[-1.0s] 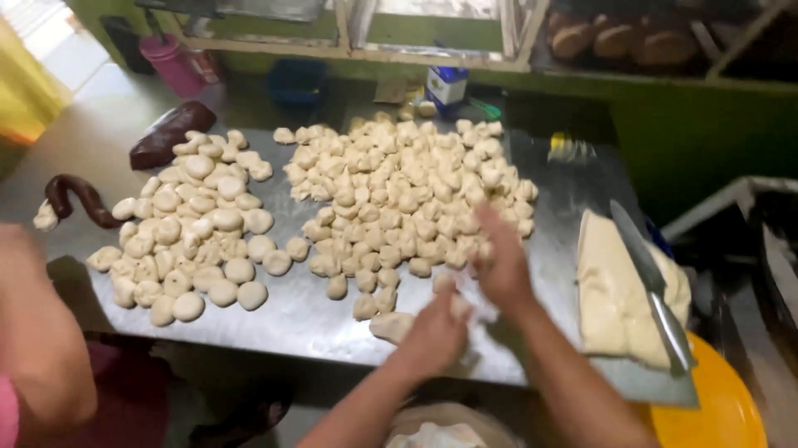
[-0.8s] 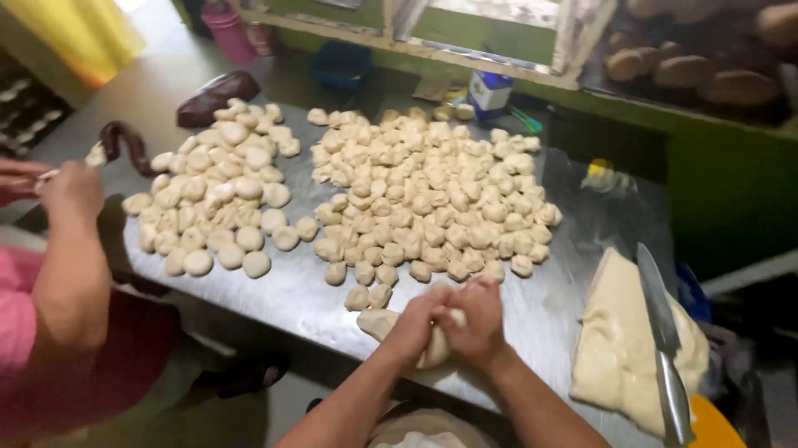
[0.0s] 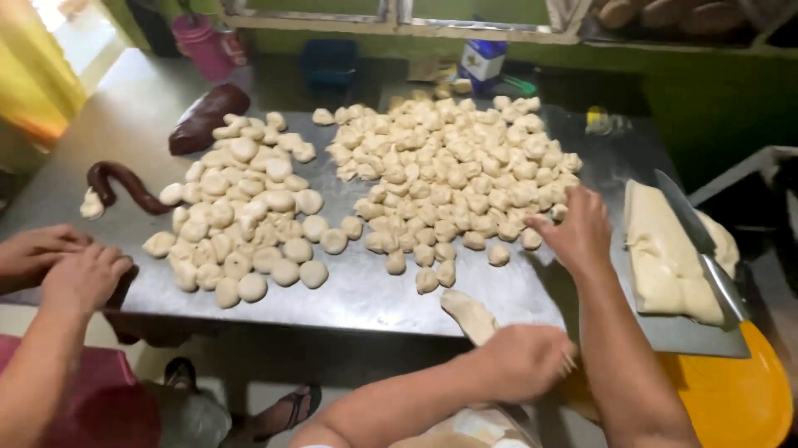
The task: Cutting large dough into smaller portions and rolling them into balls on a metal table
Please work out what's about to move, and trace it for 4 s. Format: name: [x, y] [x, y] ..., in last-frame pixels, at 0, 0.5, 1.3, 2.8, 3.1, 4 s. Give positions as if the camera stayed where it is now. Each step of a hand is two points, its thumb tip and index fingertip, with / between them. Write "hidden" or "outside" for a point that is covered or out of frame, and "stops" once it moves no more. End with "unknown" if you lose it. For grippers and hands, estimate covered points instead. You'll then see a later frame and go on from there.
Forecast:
strip of pale dough: [474, 319] [503, 308] [542, 290] [536, 303] [514, 275] hidden
left hand: [568, 348]/[561, 353] [521, 269]/[530, 286] [528, 262]/[537, 276] [520, 262]/[526, 251] [515, 266]/[518, 256] [536, 349]/[529, 354]
right hand: [531, 229]/[565, 206] [510, 287]/[517, 254] [530, 240]/[541, 245] [544, 252]/[546, 245] [524, 260]/[517, 244] [499, 260]/[524, 239]

